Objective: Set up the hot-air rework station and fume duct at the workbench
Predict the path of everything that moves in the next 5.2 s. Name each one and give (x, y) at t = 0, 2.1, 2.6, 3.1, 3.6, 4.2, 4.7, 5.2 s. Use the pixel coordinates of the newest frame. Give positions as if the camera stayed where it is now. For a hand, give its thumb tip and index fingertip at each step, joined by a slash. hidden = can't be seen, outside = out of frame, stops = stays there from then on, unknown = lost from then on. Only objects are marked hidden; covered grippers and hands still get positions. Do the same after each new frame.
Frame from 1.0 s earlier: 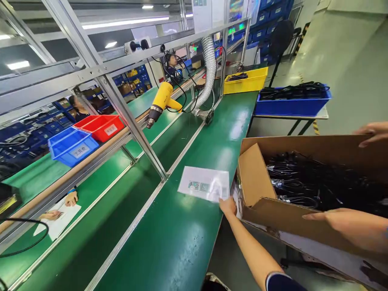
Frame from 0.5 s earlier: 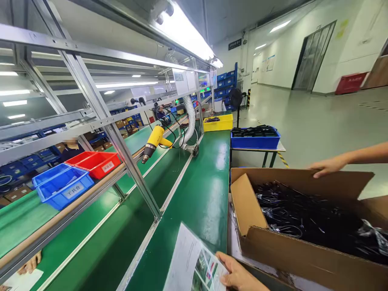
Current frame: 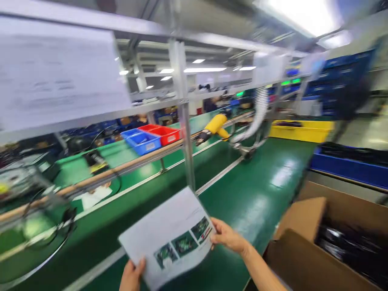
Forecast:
laminated instruction sheet: (169, 238) outside outside outside outside outside outside outside
black soldering iron stand with yellow sponge: hidden (103, 214) (97, 228) (101, 206) (115, 278) outside outside (150, 290)
soldering iron with black cord: hidden (120, 216) (117, 227) (108, 209) outside outside outside outside
right hand: (214, 243)/(205, 231) (79, 250)/(85, 228) (81, 257)/(84, 237) (68, 249)/(91, 225) outside/(96, 282) outside outside unknown

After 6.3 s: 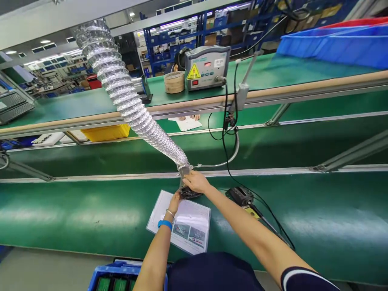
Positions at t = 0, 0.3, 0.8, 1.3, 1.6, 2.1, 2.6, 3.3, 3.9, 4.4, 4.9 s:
black soldering iron stand with yellow sponge: (244, 200) (244, 200) (244, 200) (244, 200) (244, 200) (244, 200) (244, 200) (244, 200) (244, 200) (227, 191) (228, 194)
soldering iron with black cord: (262, 218) (262, 218) (262, 218) (262, 218) (262, 218) (262, 218) (277, 225) (296, 224) (250, 205) (233, 210) (233, 210)
silver flexible fume duct with clear hood: (144, 125) (141, 126) (134, 120) stops
round tip cleaner tin: (175, 82) (175, 82) (175, 82) (172, 89) (215, 169) (211, 187) stops
left hand: (177, 194)/(181, 192) (168, 192)/(175, 195) (172, 173)/(173, 173) (164, 171)/(162, 170) (176, 109)/(176, 103) (199, 76)/(187, 78) (199, 77)/(187, 77) (199, 77)/(188, 78) (199, 77)/(188, 78) (198, 79)/(187, 80) (198, 78)/(185, 72)
right hand: (184, 182)/(187, 183) (192, 189)/(188, 186) (194, 102)/(192, 103) (177, 95)/(178, 90) (223, 177)/(226, 180) (220, 196)/(218, 190) (280, 221)/(275, 224) (305, 226)/(306, 220) (251, 202)/(252, 200) (241, 198)/(237, 196) (248, 202)/(246, 203)

